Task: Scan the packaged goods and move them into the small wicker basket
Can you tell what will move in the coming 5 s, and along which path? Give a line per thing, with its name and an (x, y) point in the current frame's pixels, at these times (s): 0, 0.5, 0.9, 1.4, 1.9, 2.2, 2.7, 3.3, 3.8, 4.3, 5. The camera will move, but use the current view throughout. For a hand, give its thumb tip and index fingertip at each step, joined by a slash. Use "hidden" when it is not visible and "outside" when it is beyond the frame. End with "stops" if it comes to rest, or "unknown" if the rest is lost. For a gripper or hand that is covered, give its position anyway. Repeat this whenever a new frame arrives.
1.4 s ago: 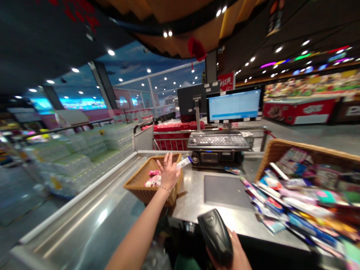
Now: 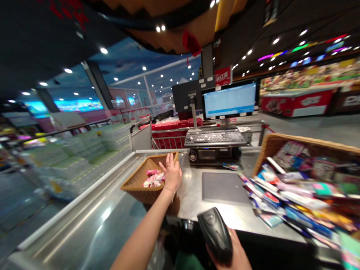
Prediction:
black handheld barcode scanner: (215, 234) (221, 235) (231, 237) (240, 240) (253, 244) (262, 247) (275, 252) (288, 256) (285, 256) (277, 253) (274, 252)
slim white pack with purple ends: hidden hidden hidden hidden hidden hidden hidden hidden (254, 188) (242, 178) (239, 176)
left hand: (178, 170)/(179, 164) (189, 173)/(189, 168) (199, 176)/(200, 171) (214, 184)/(215, 179) (232, 190)/(232, 185) (242, 193)/(243, 189) (261, 201)/(260, 195) (278, 208)/(262, 192) (255, 208)/(245, 194) (238, 187)/(235, 186) (241, 195)/(231, 186)
right hand: (210, 240)/(210, 222) (217, 241)/(216, 223) (227, 242)/(226, 228) (235, 244)/(233, 228) unknown

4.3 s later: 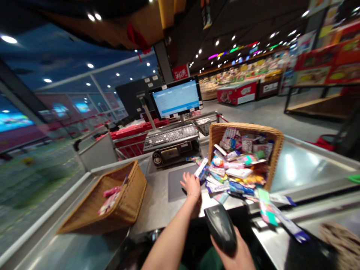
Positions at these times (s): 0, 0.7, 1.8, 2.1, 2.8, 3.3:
black handheld barcode scanner: (221, 229) (219, 229) (216, 230) (212, 231) (199, 235) (197, 237)
blue toothbrush pack: (204, 175) (201, 179) (195, 177) (190, 181) (181, 181) (175, 183)
left hand: (197, 178)/(196, 178) (200, 184)/(193, 179) (189, 181)/(190, 181) (185, 184)/(186, 184) (174, 185)/(175, 185) (170, 186)/(171, 185)
right hand: (214, 234)/(217, 225) (213, 233)/(217, 226) (211, 234)/(213, 227) (206, 236)/(209, 226) (195, 242)/(195, 225) (192, 245)/(193, 228)

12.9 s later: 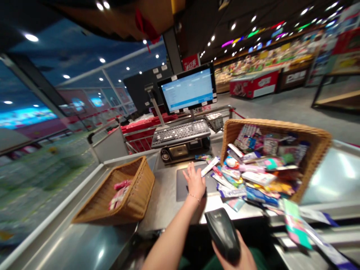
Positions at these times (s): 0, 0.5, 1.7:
left hand: (201, 178)/(201, 171) (206, 177)/(205, 171) (208, 172)/(205, 170)

